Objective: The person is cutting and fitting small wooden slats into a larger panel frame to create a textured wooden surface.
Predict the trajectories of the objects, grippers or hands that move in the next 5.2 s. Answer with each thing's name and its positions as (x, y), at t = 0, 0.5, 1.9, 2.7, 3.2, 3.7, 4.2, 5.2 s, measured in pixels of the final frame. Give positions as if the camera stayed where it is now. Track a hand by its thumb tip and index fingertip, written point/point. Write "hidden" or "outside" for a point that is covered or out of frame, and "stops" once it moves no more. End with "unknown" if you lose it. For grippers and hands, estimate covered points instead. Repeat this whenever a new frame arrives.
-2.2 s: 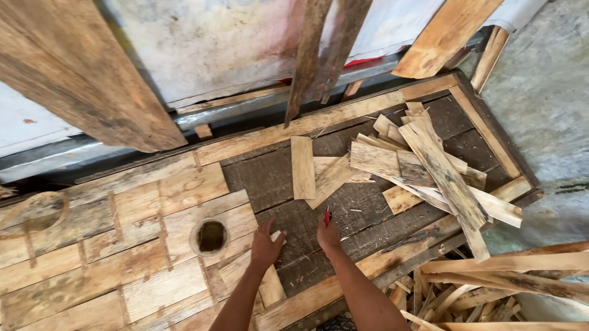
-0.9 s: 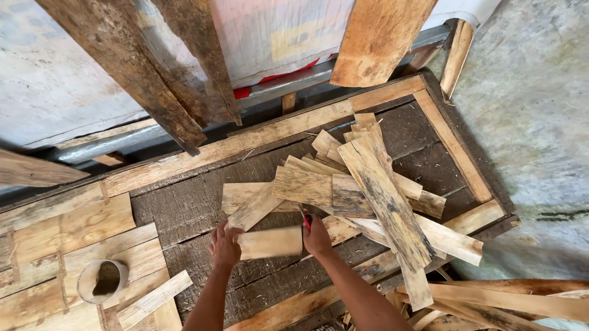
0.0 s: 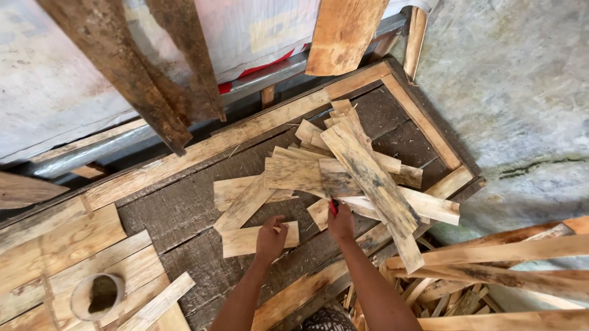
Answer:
red utility knife: (333, 207) (375, 172) (318, 148) (275, 161) (271, 158) (250, 156) (245, 159) (243, 159)
long black-streaked slat: (371, 179) (361, 169) (224, 193) (194, 192) (198, 188) (179, 189) (174, 191) (170, 189)
left hand: (286, 225)/(283, 217) (336, 189)/(332, 184) (205, 211)/(212, 217) (179, 213)/(183, 211) (184, 208)/(188, 208) (169, 208)/(172, 219) (179, 214)/(153, 213) (179, 214)/(155, 210)
right hand: (329, 207)/(333, 205) (368, 177)/(378, 164) (311, 145)/(311, 142) (274, 163)/(275, 155) (267, 161)/(273, 157) (247, 162)/(250, 157) (242, 164)/(248, 157) (241, 165)/(243, 158)

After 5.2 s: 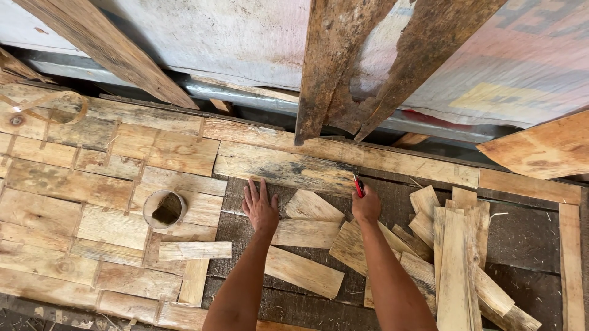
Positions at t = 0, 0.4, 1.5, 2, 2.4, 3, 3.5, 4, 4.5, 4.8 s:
red utility knife: (359, 187) (360, 188) (366, 190) (357, 211) (351, 228) (314, 224) (320, 214) (321, 219) (341, 210) (362, 206)
wide slat with gray patch: (365, 255) (365, 255) (365, 255) (371, 269) (373, 306) stops
pale slat with slanted end: (314, 207) (314, 207) (314, 207) (314, 207) (314, 207) (304, 214) (305, 214) (302, 226) (305, 242) (305, 242)
left hand: (275, 195)/(262, 177) (275, 194)/(261, 177) (276, 195)/(260, 178) (277, 195)/(262, 179) (277, 197)/(262, 179) (278, 197)/(262, 179) (277, 198)/(262, 180) (277, 200)/(263, 181) (279, 199)/(264, 179) (331, 207)/(324, 178)
right hand: (353, 191)/(360, 185) (355, 191)/(359, 192) (360, 192)/(362, 191) (355, 216)/(361, 218) (347, 231)/(349, 230) (310, 229)/(326, 216) (319, 224)/(327, 218) (321, 226)/(324, 227) (338, 212)/(343, 211) (357, 208)/(363, 211)

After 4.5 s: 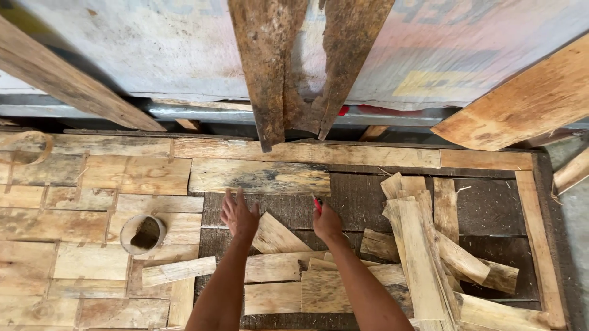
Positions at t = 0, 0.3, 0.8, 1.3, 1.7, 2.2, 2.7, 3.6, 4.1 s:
red utility knife: (318, 205) (337, 199) (337, 202) (335, 201) (336, 201) (339, 201) (304, 226) (273, 267) (324, 252)
narrow pale wood strip: (179, 271) (179, 271) (179, 271) (179, 271) (179, 271) (179, 271) (179, 272) (246, 272) (294, 259)
left hand: (256, 203)/(239, 187) (306, 203)/(296, 177) (310, 198)/(299, 175) (309, 195)/(298, 175) (308, 195)/(298, 175) (305, 198)/(293, 177) (237, 245)/(234, 235) (262, 242)/(253, 233) (292, 239)/(292, 239)
right hand: (315, 208)/(320, 206) (331, 201)/(339, 203) (333, 206)/(338, 210) (332, 206)/(337, 209) (332, 206)/(336, 207) (336, 207)/(339, 209) (296, 228)/(304, 226) (255, 271)/(258, 268) (311, 252)/(306, 252)

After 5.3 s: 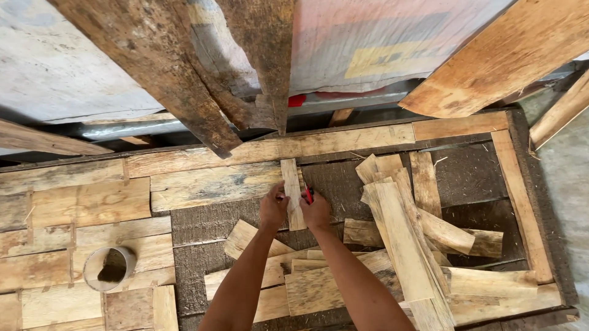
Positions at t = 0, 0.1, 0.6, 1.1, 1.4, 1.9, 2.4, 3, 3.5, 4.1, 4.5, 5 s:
red utility knife: (307, 195) (308, 195) (307, 195) (310, 191) (308, 183) (302, 177) (300, 176) (302, 197) (309, 203) (299, 172) (298, 175) (313, 199)
left hand: (288, 198)/(282, 181) (288, 197)/(282, 181) (288, 200)/(283, 181) (283, 205)/(286, 182) (285, 200)/(284, 177) (286, 199)/(290, 173) stops
right hand: (300, 199)/(304, 195) (300, 199)/(304, 194) (299, 199)/(304, 196) (300, 194)/(307, 190) (306, 190)/(310, 181) (301, 184)/(307, 173) (299, 184)/(305, 172) (302, 209)/(309, 190) (308, 213)/(316, 193) (299, 186)/(307, 164) (298, 191)/(307, 168) (312, 216)/(319, 194)

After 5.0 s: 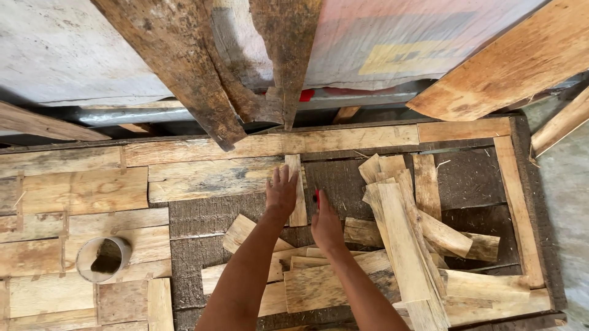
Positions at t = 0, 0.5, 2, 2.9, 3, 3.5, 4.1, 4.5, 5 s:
red utility knife: (317, 197) (303, 170) (304, 169) (316, 192) (310, 180) (304, 169) (311, 211) (306, 172) (303, 169)
left hand: (287, 196)/(294, 169) (288, 196)/(296, 169) (288, 194)/(297, 167) (287, 194)/(298, 168) (296, 194)/(297, 167) (290, 194)/(297, 167) (299, 197)/(298, 168) (296, 198)/(296, 169) (293, 194)/(297, 167)
right hand: (315, 214)/(323, 192) (303, 184)/(311, 162) (304, 182)/(312, 161) (315, 205)/(321, 184) (310, 193)/(317, 173) (302, 181)/(311, 161) (311, 224)/(320, 201) (306, 184)/(313, 163) (302, 180)/(311, 159)

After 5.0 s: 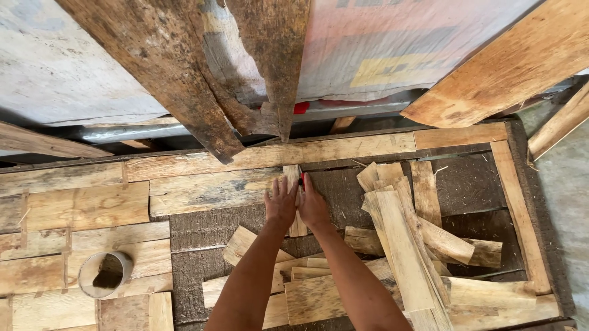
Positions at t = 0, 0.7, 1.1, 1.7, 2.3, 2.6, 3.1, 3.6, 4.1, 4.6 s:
red utility knife: (302, 180) (312, 194) (303, 181) (312, 224) (304, 184) (303, 182) (309, 220) (304, 181) (308, 218) (339, 202)
left hand: (293, 206)/(296, 179) (299, 208)/(296, 180) (291, 205)/(296, 179) (298, 208)/(296, 179) (296, 207)/(296, 180) (290, 205)/(296, 180) (298, 206)/(296, 179) (290, 205)/(296, 179) (298, 207)/(296, 179) (309, 213)/(295, 183)
right hand: (301, 191)/(309, 170) (311, 207)/(319, 186) (302, 196)/(310, 173) (313, 241)/(320, 217) (302, 197)/(313, 176) (301, 194)/(310, 172) (310, 233)/(318, 212) (302, 193)/(310, 172) (310, 230)/(317, 209) (336, 209)/(343, 199)

